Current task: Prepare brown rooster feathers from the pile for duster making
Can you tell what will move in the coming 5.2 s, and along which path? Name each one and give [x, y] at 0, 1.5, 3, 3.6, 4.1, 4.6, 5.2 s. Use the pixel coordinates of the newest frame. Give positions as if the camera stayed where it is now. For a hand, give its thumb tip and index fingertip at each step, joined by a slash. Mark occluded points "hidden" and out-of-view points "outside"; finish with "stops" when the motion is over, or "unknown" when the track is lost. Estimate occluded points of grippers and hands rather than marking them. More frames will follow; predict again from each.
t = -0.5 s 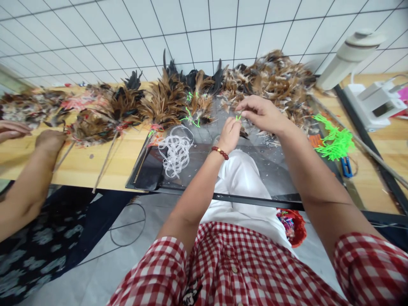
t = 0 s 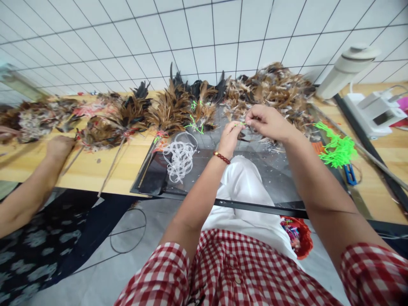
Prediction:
brown feather bundle tied with green string: [242, 128] [234, 124] [204, 110] [204, 118] stops
left hand: [240, 122]/[242, 128] [234, 118]/[236, 118] [207, 111]/[205, 120] [199, 124]/[197, 125] [223, 122]/[224, 123] [222, 114]/[221, 111] [223, 117]/[225, 114]
right hand: [248, 124]/[247, 125] [230, 118]/[236, 120] [246, 118]/[249, 116] [267, 102]/[276, 101] [229, 109]/[228, 105] [254, 129]/[251, 128] [257, 119]/[256, 118]

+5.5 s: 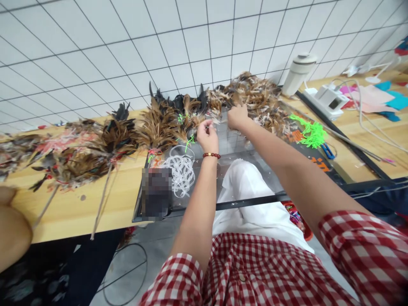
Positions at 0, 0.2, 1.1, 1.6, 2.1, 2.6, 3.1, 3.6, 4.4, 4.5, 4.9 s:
small untied bunch of brown feathers: [213, 121] [211, 118] [199, 120] [217, 121] [236, 124] [240, 125] [231, 123] [219, 123] [236, 124] stops
left hand: [210, 124]/[211, 121] [210, 125]/[211, 121] [198, 117]/[204, 122] [217, 121]/[220, 125] [242, 127]/[240, 133] [246, 131]/[246, 134] [236, 128]/[239, 128] [225, 126]/[226, 124] [240, 132]/[240, 134] stops
right hand: [229, 119]/[229, 117] [227, 114]/[228, 114] [216, 121]/[217, 118] [227, 117]/[231, 119] [232, 126]/[238, 128] [234, 127]/[237, 130] [233, 140]/[232, 115] [244, 133]/[248, 134] [236, 135]/[242, 132] [236, 134]/[243, 132] [237, 133]/[237, 125]

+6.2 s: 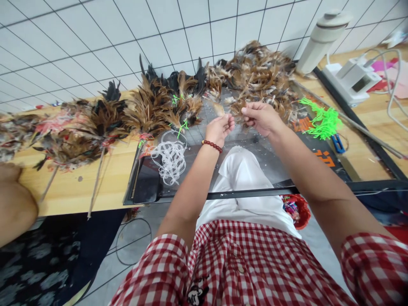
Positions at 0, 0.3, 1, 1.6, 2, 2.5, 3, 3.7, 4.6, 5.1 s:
small untied bunch of brown feathers: [219, 109] [225, 111] [233, 110] [238, 109] [203, 106] [203, 106] [228, 108] [215, 102] [234, 112] [232, 108]
left hand: [230, 114]/[230, 116] [235, 117]/[237, 119] [242, 119]/[242, 123] [248, 118]/[244, 124] [215, 104]/[217, 107] [215, 105]/[218, 108] [233, 118]/[233, 122] [222, 112]/[223, 114] [234, 124]/[234, 128] [236, 117]/[233, 123]
right hand: [235, 110]/[245, 113] [233, 111]/[243, 115] [233, 109]/[240, 114] [231, 114]/[244, 119] [237, 118]/[232, 117] [239, 124]/[233, 124] [235, 117]/[233, 123] [235, 124]/[233, 126] [238, 118]/[236, 119] [230, 119]/[236, 116]

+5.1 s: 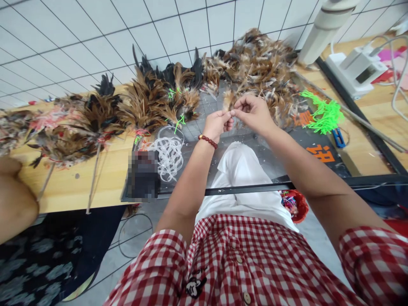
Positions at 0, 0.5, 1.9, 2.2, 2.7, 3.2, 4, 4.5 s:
small untied bunch of brown feathers: [229, 102] [223, 99] [229, 103] [223, 102] [226, 101] [228, 104] [238, 100] [215, 95]
left hand: [234, 112]/[231, 117] [233, 107]/[230, 114] [241, 113]/[237, 117] [234, 112]/[233, 114] [235, 110]/[234, 112] [235, 111]/[237, 111] [243, 113]/[244, 117] [222, 105]/[224, 103]
right hand: [228, 113]/[234, 110] [236, 110]/[235, 111] [230, 104]/[238, 109] [238, 95]/[242, 104] [232, 101]/[237, 109] [231, 102]/[237, 108] [231, 105]/[242, 114] [233, 123]/[239, 122]

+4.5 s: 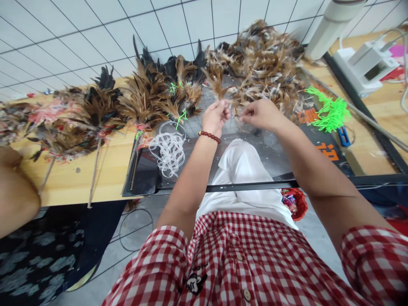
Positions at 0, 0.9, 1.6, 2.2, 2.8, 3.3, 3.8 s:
small untied bunch of brown feathers: [218, 89] [233, 97] [212, 93] [214, 94] [227, 96] [234, 95] [218, 92]
left hand: [225, 100]/[227, 98] [238, 105]/[238, 107] [222, 96]/[223, 98] [222, 97]/[223, 100] [238, 106]/[235, 109] [239, 109]/[238, 112] [229, 101]/[228, 103]
right hand: [235, 120]/[242, 118] [233, 103]/[240, 107] unknown

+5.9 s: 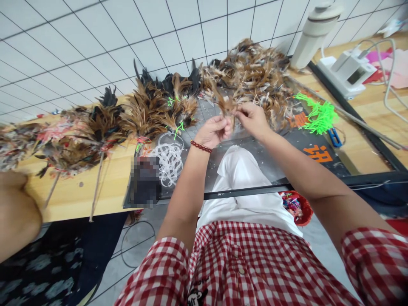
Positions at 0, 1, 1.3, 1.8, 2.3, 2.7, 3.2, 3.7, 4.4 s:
small untied bunch of brown feathers: [226, 105] [222, 106] [220, 107] [227, 110] [222, 108] [230, 110] [236, 108] [224, 109] [207, 104]
left hand: [230, 114]/[226, 119] [233, 116]/[229, 120] [228, 115]/[226, 117] [240, 121]/[235, 125] [233, 115]/[230, 119] [240, 121]/[235, 126] [243, 122]/[240, 127] [232, 115]/[231, 117] [216, 109]/[216, 110]
right hand: [231, 114]/[232, 116] [235, 100]/[242, 109] [233, 105]/[235, 110] [225, 113]/[233, 121] [223, 125]/[224, 104] [226, 121]/[234, 124] [226, 117]/[235, 122] [225, 126]/[225, 106] [236, 126]/[235, 126]

